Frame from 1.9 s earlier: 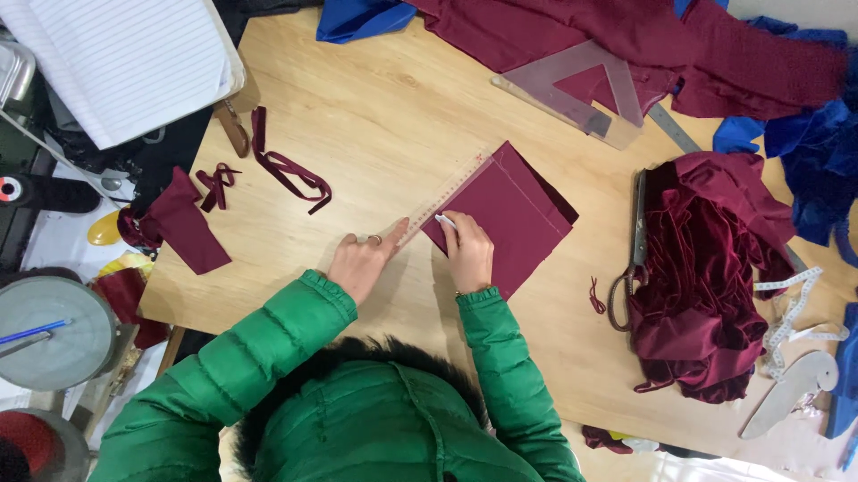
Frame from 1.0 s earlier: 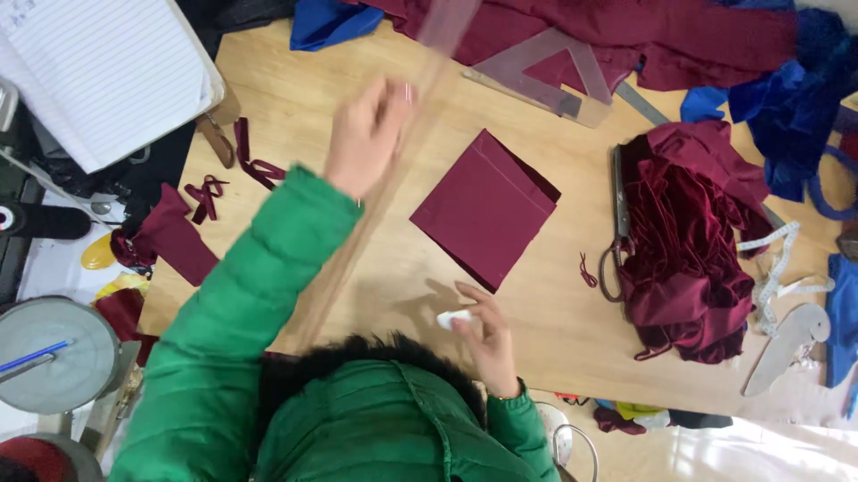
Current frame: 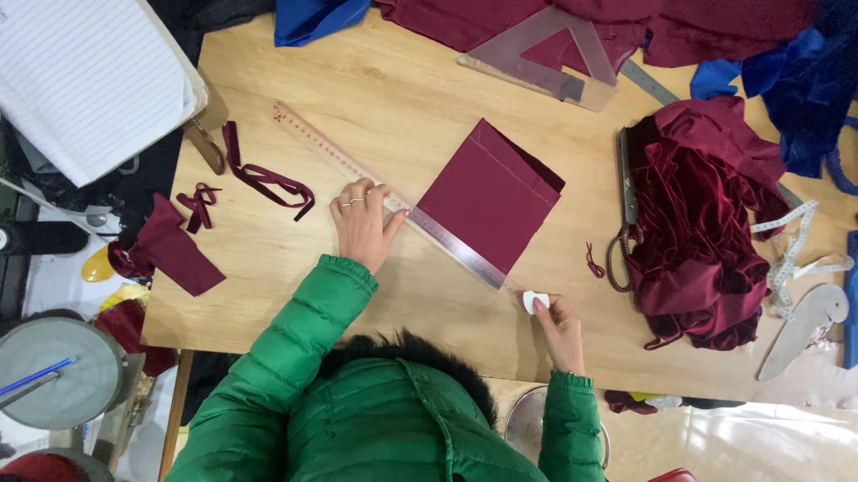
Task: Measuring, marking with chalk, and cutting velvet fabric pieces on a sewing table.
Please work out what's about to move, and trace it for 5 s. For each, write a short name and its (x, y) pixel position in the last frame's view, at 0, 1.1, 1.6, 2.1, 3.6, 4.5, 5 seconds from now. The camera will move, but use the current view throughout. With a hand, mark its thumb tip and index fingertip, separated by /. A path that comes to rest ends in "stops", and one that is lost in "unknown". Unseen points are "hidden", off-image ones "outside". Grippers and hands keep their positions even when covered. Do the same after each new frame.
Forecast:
long clear ruler: (402, 205) (401, 202) (414, 210) (412, 213) (415, 213) (535, 133) (544, 155)
white tailor's chalk: (535, 301) (541, 292) (498, 242) (429, 200) (535, 314) (557, 260) (547, 262)
folded maroon fabric square: (488, 201) (488, 201) (488, 201) (488, 201) (488, 201) (429, 195) (401, 190)
left hand: (407, 213)/(387, 194) (412, 206)/(392, 180) (457, 275)/(453, 239) (465, 301)/(465, 251) (486, 281)/(485, 248) (403, 225)/(410, 198) (355, 277)/(338, 256)
right hand: (535, 299)/(532, 303) (543, 291)/(543, 292) (497, 244)/(500, 235) (432, 206)/(427, 194) (533, 315)/(537, 312) (568, 265)/(578, 257) (624, 259)/(639, 245)

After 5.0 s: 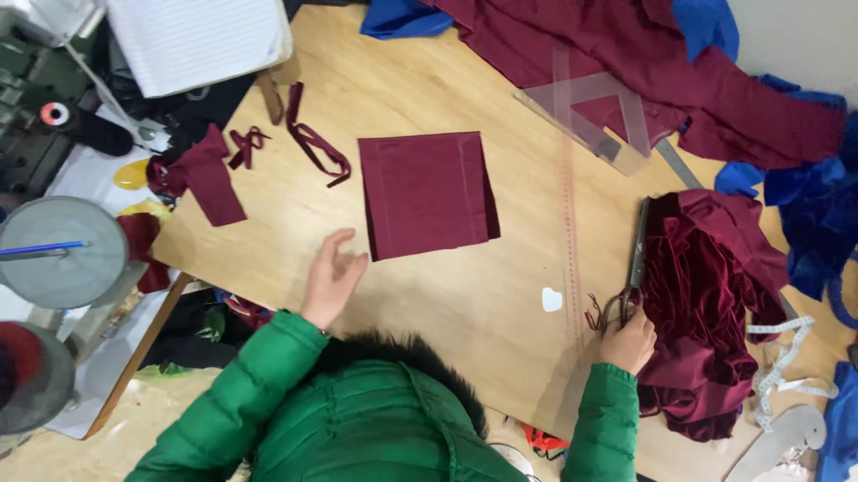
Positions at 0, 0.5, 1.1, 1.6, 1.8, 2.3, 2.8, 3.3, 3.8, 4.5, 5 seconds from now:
large tailor's scissors: (635, 272) (643, 273) (674, 343) (469, 346) (459, 342) (434, 311) (429, 298) (428, 295) (420, 267) (413, 249) (412, 240)
left hand: (365, 254)/(355, 232) (382, 236)/(390, 233) (378, 229)/(381, 223) (371, 244)/(378, 243) (379, 258)/(389, 261) (403, 251)/(403, 267) (403, 258)/(400, 270) (404, 259)/(395, 273) (407, 261)/(399, 272) stops
right hand: (619, 319)/(636, 310) (631, 324)/(669, 317) (625, 317)/(654, 314) (498, 368)/(472, 357) (495, 358)/(464, 381) (445, 335)/(431, 300) (433, 326)/(430, 291) (432, 310)/(419, 292) (425, 277)/(409, 270) (415, 256)/(405, 266) (417, 248)/(413, 266)

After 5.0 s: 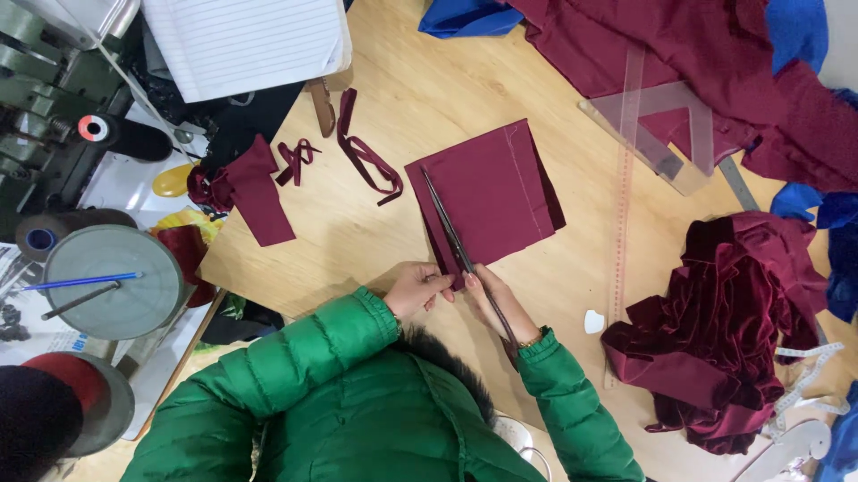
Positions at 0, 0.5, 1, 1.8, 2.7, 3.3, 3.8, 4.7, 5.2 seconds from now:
large tailor's scissors: (465, 264) (468, 262) (461, 252) (554, 341) (535, 357) (536, 324) (536, 310) (535, 280) (533, 267)
left hand: (454, 277)/(449, 285) (454, 277)/(450, 285) (454, 280)/(452, 284) (428, 253)/(420, 221) (485, 316)/(507, 273) (509, 302)/(516, 256) (508, 302)/(517, 256) (509, 302)/(516, 258) (505, 302)/(506, 265)
right hand: (471, 274)/(464, 289) (473, 272)/(462, 286) (464, 264)/(459, 275) (570, 352)/(531, 342) (557, 378)/(516, 346) (544, 336)/(522, 315) (543, 321)/(524, 302) (542, 288)/(519, 282) (536, 277)/(516, 282)

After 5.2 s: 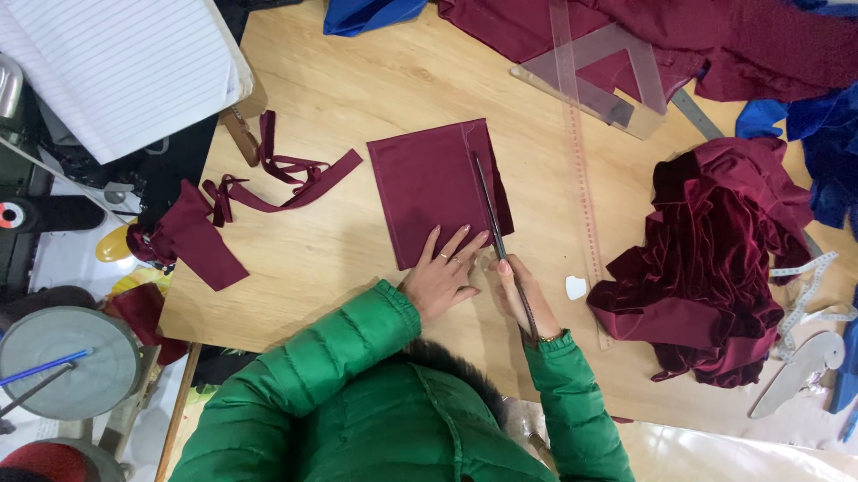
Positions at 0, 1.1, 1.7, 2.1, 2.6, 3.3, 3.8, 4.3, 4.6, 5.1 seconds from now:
folded maroon fabric square: (436, 190) (436, 192) (435, 193) (428, 192) (409, 202) (409, 212) (419, 211) (416, 200) stops
large tailor's scissors: (500, 249) (497, 223) (495, 218) (521, 235) (562, 299) (516, 322) (511, 332) (518, 333) (513, 333) (511, 339)
folded maroon fabric strip: hidden hidden hidden (513, 192) (550, 213) stops
left hand: (480, 290)/(474, 253) (480, 290)/(482, 248) (482, 290)/(482, 248) (468, 268)/(463, 248) (435, 263)/(426, 227) (433, 274)/(436, 248) (440, 270)/(430, 256) (414, 240)/(433, 224) (449, 253)/(458, 240) (450, 249)/(463, 243)
right hand: (504, 259)/(489, 268) (499, 231)/(489, 244) (496, 228)/(485, 243) (522, 243)/(504, 256) (566, 307)/(544, 307) (528, 337)/(494, 323) (522, 346)/(489, 328) (529, 350)/(495, 328) (528, 353)/(493, 330) (527, 361)/(494, 333)

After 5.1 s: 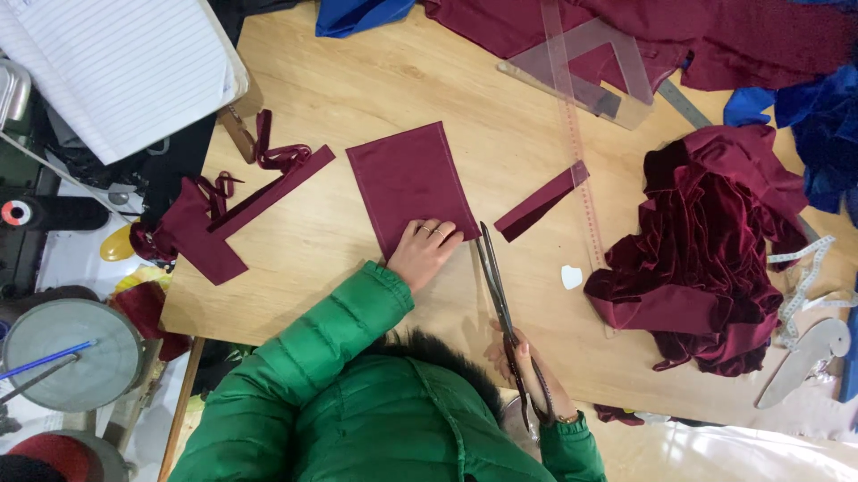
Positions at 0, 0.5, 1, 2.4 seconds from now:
large tailor's scissors: (507, 323) (501, 304) (502, 304) (517, 298)
left hand: (445, 240)/(458, 233) (446, 238)/(459, 237) (445, 239)/(459, 237) (460, 253)/(456, 236)
right hand: (522, 342)/(490, 320) (510, 318)/(486, 304) (511, 316)/(484, 308) (527, 305)/(497, 300)

